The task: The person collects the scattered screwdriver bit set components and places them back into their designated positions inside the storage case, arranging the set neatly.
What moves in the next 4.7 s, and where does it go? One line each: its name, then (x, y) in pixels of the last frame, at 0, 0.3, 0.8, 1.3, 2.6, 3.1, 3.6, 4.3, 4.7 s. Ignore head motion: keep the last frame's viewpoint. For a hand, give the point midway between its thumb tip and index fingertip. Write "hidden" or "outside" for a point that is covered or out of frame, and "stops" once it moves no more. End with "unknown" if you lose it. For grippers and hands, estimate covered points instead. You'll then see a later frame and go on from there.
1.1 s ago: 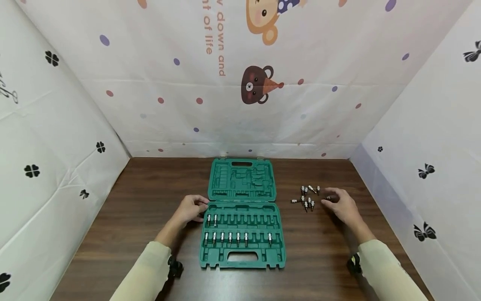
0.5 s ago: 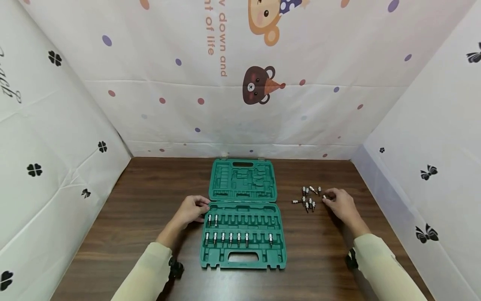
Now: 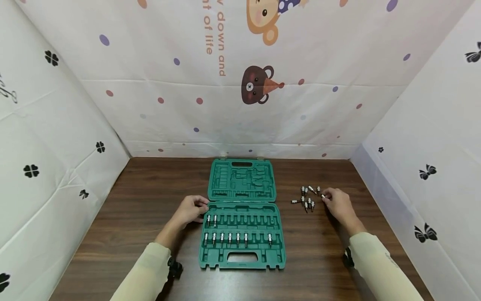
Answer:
silver screwdriver bit socket: (324, 196) (325, 197) (325, 196) (311, 196) (269, 219) (260, 228) (256, 234) stops
right hand: (327, 198) (328, 199) (327, 198) (314, 198) (270, 221) (260, 232) (256, 239) (253, 239) (252, 238)

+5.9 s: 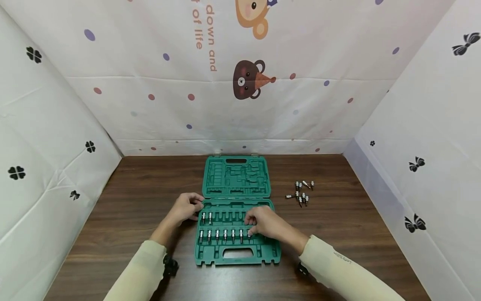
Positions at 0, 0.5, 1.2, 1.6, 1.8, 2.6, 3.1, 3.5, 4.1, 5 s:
right hand: (247, 233) (247, 232) (260, 221) (278, 208) (284, 204) (313, 186) (317, 183) (314, 183) (314, 185) (318, 184)

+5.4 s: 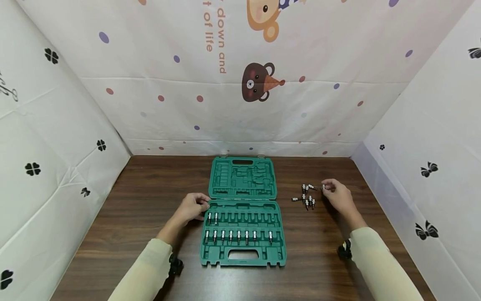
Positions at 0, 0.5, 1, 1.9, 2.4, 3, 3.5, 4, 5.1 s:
silver screwdriver bit socket: (323, 187) (319, 187) (310, 190) (288, 205) (275, 213) (266, 225) (263, 232) stops
right hand: (327, 187) (322, 188) (312, 192) (290, 205) (275, 215) (266, 230) (262, 237) stops

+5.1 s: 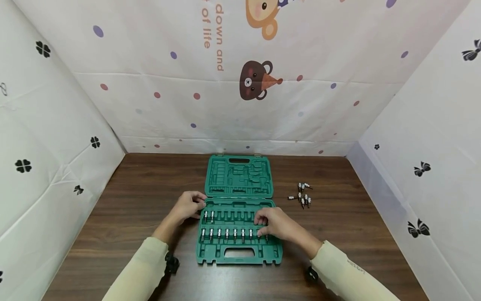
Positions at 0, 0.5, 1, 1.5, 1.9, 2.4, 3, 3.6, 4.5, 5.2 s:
right hand: (257, 233) (257, 233) (257, 231) (269, 219) (284, 208) (300, 200) (310, 198) (310, 202) (312, 204) (310, 201)

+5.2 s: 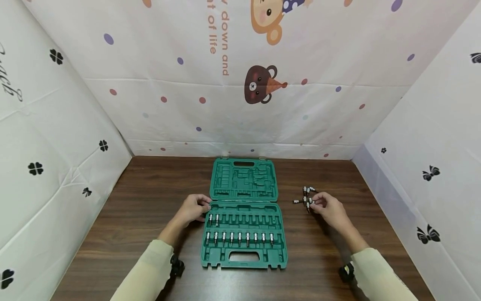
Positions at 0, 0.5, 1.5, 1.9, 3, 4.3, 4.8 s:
silver screwdriver bit socket: (313, 202) (302, 200) (269, 195) (252, 196) (227, 214) (224, 218) (224, 219)
right hand: (315, 205) (303, 202) (269, 196) (252, 198) (226, 217) (221, 219) (220, 216)

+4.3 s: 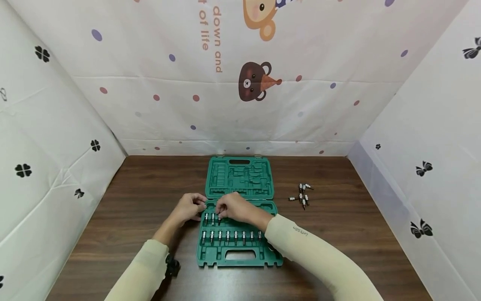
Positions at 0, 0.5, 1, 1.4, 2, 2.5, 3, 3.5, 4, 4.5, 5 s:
right hand: (217, 219) (215, 215) (216, 214) (216, 214) (231, 211) (253, 203) (283, 193) (304, 186) (311, 184) stops

